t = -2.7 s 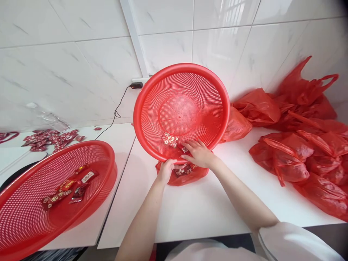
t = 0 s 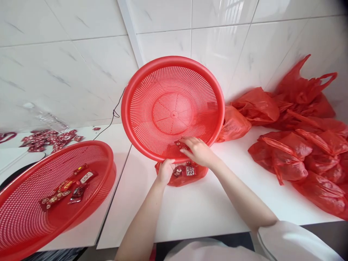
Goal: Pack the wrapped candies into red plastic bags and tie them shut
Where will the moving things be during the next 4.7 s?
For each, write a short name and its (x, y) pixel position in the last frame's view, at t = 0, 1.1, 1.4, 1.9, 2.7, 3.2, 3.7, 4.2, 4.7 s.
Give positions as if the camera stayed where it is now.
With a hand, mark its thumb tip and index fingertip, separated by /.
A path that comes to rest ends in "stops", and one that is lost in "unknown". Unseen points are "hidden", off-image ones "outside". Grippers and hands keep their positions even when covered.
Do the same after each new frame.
red plastic colander basket: (173, 110) (142, 113) (145, 113) (147, 113) (148, 113) (148, 113) (146, 113) (147, 107) (211, 73)
long red patterned candy packet: (180, 144) (187, 145) (187, 145) (190, 141) (189, 141) (189, 142) (190, 143) (182, 157) (182, 157)
left hand: (174, 158)/(177, 152) (159, 152)/(163, 146) (160, 152)/(165, 148) (162, 152)/(167, 148) (162, 152)/(167, 148) (162, 152)/(167, 147) (161, 152)/(166, 148) (161, 153)/(165, 149) (120, 159)/(112, 160)
right hand: (182, 150)/(180, 142) (184, 145)/(190, 151) (184, 145)/(192, 150) (186, 149)/(188, 143) (184, 149)/(185, 144) (184, 146)/(185, 144) (185, 146)/(188, 148) (188, 139)/(185, 138) (217, 120)/(213, 123)

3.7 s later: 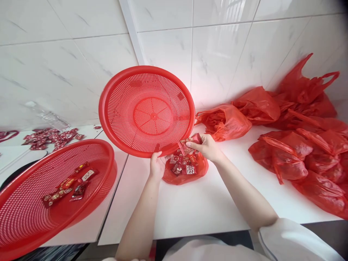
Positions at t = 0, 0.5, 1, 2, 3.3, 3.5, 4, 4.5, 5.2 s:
red plastic colander basket: (147, 112) (148, 106) (210, 74) (46, 207) (42, 194) stops
red plastic colander basket: (54, 192) (54, 192) (54, 192) hidden (144, 127) stops
red plastic bag: (185, 168) (185, 168) (185, 168) (185, 168) (184, 165) (190, 165) (190, 160) (202, 180) (192, 168)
long red patterned candy packet: (190, 141) (182, 155) (182, 155) (182, 155) hidden hidden hidden hidden hidden
left hand: (162, 151)/(166, 147) (161, 152)/(165, 148) (121, 157)/(113, 158) unknown
right hand: (186, 145)/(188, 146) (188, 138)/(185, 137) (218, 119)/(214, 122) (127, 208)/(129, 211) (222, 120)/(221, 124) (232, 110)/(227, 113) (212, 122)/(207, 119) (191, 144)/(190, 146) (224, 128)/(231, 125)

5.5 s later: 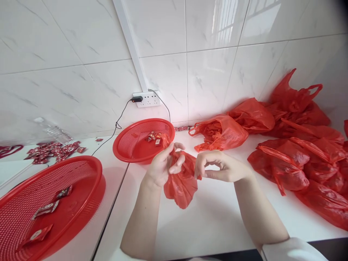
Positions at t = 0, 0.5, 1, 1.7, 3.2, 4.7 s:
red plastic bag: (181, 181) (182, 183) (183, 176) (191, 167) (286, 187) (284, 191)
left hand: (175, 143)/(184, 149) (175, 155)/(186, 157) (173, 150)/(186, 146) (170, 152)/(168, 163) (180, 161)/(178, 155) (181, 163)/(179, 158)
right hand: (203, 175)/(205, 177) (186, 167)/(181, 145) (199, 143)/(203, 153) (228, 131)/(234, 142) (299, 180)/(282, 166) (232, 150)/(237, 149)

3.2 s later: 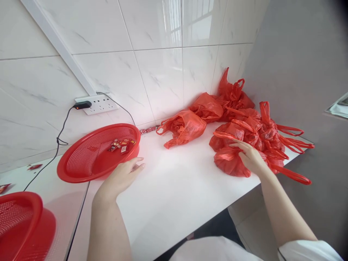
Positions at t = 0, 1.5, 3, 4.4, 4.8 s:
red plastic bag: hidden (189, 146) (170, 183) (163, 173) (162, 181)
left hand: (145, 165)/(143, 159) (145, 167)/(145, 162) (157, 180)/(157, 176) (144, 179)/(143, 184) (157, 196)/(156, 171)
right hand: (239, 153)/(229, 145) (195, 142)/(200, 140) (189, 142)/(185, 149) (180, 170)/(176, 167) (177, 180)/(167, 170)

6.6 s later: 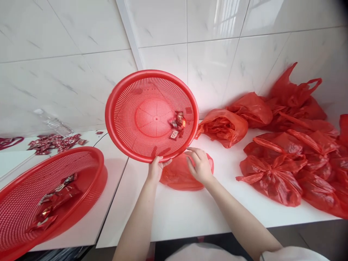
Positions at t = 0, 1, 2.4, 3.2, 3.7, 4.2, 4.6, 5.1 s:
red plastic colander basket: (152, 116) (157, 119) (166, 116) (166, 118) (181, 120) (169, 117) (180, 119) (168, 119)
red and gold wrapped candy: (182, 123) (182, 123) (182, 123) (188, 167) hidden hidden hidden hidden
dark wrapped candy: hidden (173, 147) (173, 147) (173, 147) (173, 147) (173, 147) (173, 147) (187, 157)
left hand: (163, 155)/(162, 151) (168, 156)/(170, 153) (171, 158)/(171, 152) (170, 158)/(173, 154) (177, 161)/(178, 157) (172, 158)/(174, 154) (177, 162)/(178, 157) (173, 158)/(176, 154)
right hand: (189, 158)/(185, 154) (188, 161)/(186, 159) (190, 159)/(187, 154) (188, 162)/(186, 162) (183, 167)/(180, 158) (188, 160)/(187, 160) (185, 163)/(184, 153) (190, 157)/(187, 159)

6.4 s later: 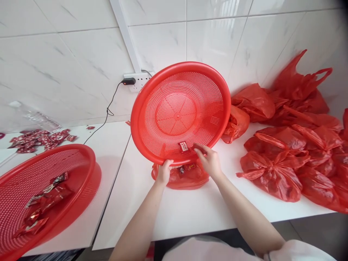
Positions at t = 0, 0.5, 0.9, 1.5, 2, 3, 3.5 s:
red plastic colander basket: (42, 196) (42, 196) (42, 196) (42, 196) (42, 196) (42, 196) (92, 158)
red plastic colander basket: (181, 115) (160, 109) (159, 110) (170, 113) (150, 111) (200, 107) (172, 106)
red patterned candy packet: (198, 148) (197, 153) (195, 158) (192, 162) (191, 165) stops
small red and white candy packet: (184, 146) (184, 146) (184, 146) (190, 156) (179, 165) stops
left hand: (172, 159)/(174, 154) (165, 156)/(166, 150) (165, 156)/(166, 152) (169, 157)/(172, 152) (162, 153)/(165, 149) (109, 161)/(97, 166) (145, 155)/(142, 153)
right hand: (197, 149)/(193, 145) (191, 158)/(187, 150) (186, 166)/(180, 156) (189, 158)/(186, 153) (192, 154)/(188, 148) (200, 149)/(195, 148) (197, 157)/(190, 157)

